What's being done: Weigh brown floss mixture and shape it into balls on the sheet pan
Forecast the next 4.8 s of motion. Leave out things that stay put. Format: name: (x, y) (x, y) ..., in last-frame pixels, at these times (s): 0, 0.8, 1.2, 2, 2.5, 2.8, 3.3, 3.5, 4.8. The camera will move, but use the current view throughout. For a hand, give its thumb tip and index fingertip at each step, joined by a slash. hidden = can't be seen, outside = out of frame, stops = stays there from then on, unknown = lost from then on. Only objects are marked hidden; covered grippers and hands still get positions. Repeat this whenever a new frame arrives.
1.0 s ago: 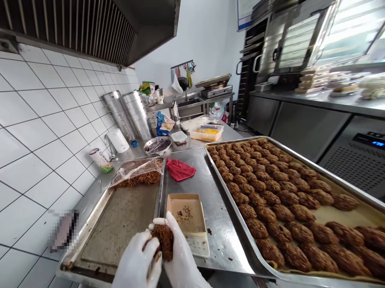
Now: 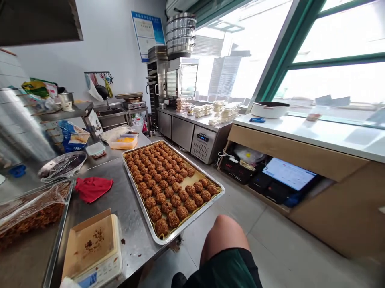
brown floss ball: hidden hidden outside (69, 246) (85, 235) (85, 235) (85, 235) (88, 235) (91, 236)
brown floss ball: outside outside (80, 284) outside outside outside outside outside outside
left hand: (101, 264)/(91, 247) outside (67, 287)/(68, 274) (78, 240)/(81, 238) outside outside (77, 264)/(83, 255) (81, 239)/(87, 230) (79, 240)/(81, 239)
right hand: (88, 251)/(72, 262) (80, 266)/(65, 286) (77, 276)/(72, 272) (107, 285)/(101, 282) (127, 268)/outside (127, 268)/(119, 281) (128, 265)/(121, 276) (125, 267)/(120, 278) (129, 267)/(122, 279)

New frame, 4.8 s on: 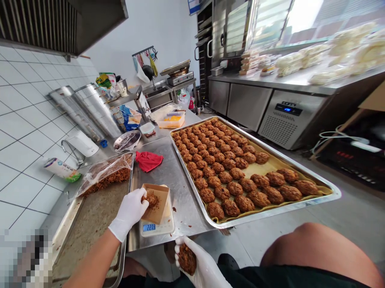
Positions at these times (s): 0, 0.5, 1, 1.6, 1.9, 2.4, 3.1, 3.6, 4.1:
brown floss ball: (152, 200) (152, 201) (151, 200) (151, 200) (151, 200) (154, 199) (137, 211) (114, 236) (129, 236)
left hand: (144, 200)/(145, 200) (141, 194)/(142, 194) (174, 255)/(183, 251) (141, 224)/(145, 214) (149, 214)/(151, 208) (154, 203)/(160, 195) (143, 200)/(143, 201) (123, 222)/(120, 213) (132, 227)/(131, 221)
right hand: (185, 236)/(179, 242) (181, 236)/(176, 241) (184, 234)/(175, 234) (173, 247)/(174, 249) (176, 243)/(174, 244) (178, 240)/(175, 240) (178, 240)/(175, 240) (175, 243)/(173, 244) (176, 241)/(174, 243)

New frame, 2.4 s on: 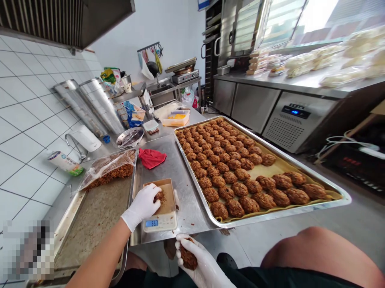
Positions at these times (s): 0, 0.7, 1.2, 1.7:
brown floss ball: (158, 196) (142, 207) (120, 230) (134, 231)
left hand: (158, 200)/(164, 192) (149, 196)/(148, 198) (128, 217)/(126, 208) (138, 222)/(136, 217)

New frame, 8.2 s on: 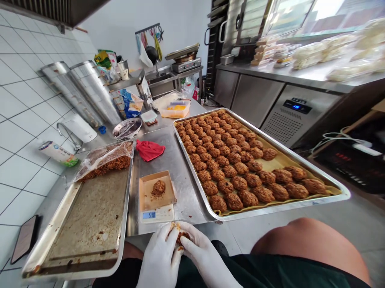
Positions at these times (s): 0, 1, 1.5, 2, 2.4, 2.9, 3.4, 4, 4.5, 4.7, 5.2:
left hand: (174, 245)/(178, 229) (172, 237)/(176, 231) (159, 186)/(162, 186) (135, 188)/(139, 180) (132, 205)/(135, 198) (177, 244)/(181, 229) (179, 243)/(185, 234) (179, 239)/(185, 237) (158, 187)/(159, 187) (156, 188)/(161, 189) (136, 197)/(141, 193)
right hand: (180, 237)/(174, 222) (182, 236)/(179, 236) (184, 235)/(181, 237) (187, 236)/(181, 230) (182, 236)/(176, 231) (185, 234)/(178, 223) (183, 236)/(180, 232) (184, 238)/(181, 242) (185, 234)/(183, 237) (187, 234)/(185, 237) (182, 240)/(179, 243)

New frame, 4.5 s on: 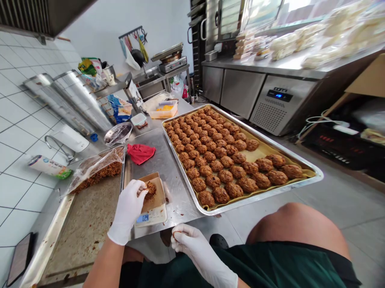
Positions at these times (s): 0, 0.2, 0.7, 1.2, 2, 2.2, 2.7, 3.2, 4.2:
brown floss ball: (149, 189) (149, 189) (149, 189) (149, 189) (150, 194) (143, 199) (140, 230) (147, 244) (147, 244)
small piece of brown floss mixture: hidden hidden hidden hidden (157, 223) (159, 225) (166, 258) (179, 247) (184, 239)
left hand: (146, 190)/(147, 189) (144, 191)/(150, 191) (123, 201)/(129, 197) (140, 189)/(145, 181) (152, 199)/(158, 192) (146, 192)/(152, 192) (149, 222)/(147, 212) (150, 216)/(152, 228) (146, 215)/(148, 232)
right hand: (174, 232)/(174, 235) (177, 231)/(176, 234) (171, 238)/(169, 241) (174, 241)/(169, 240) (153, 207)/(147, 214) (153, 210)/(147, 217) (159, 243)/(152, 252) (174, 231)/(168, 240) (179, 227)/(174, 233)

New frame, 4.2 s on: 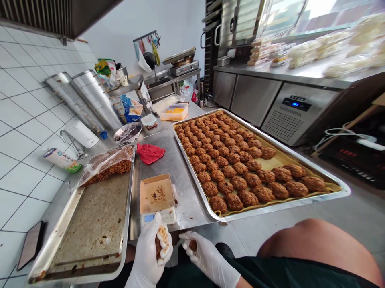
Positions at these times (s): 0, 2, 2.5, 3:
brown floss ball: (159, 245) (177, 256) (177, 254) (176, 253)
left hand: (159, 216)/(160, 233) (179, 227)/(184, 236) unknown
right hand: (187, 231)/(182, 237) (186, 233)/(186, 235) (188, 237)/(190, 240) (191, 234)/(189, 236)

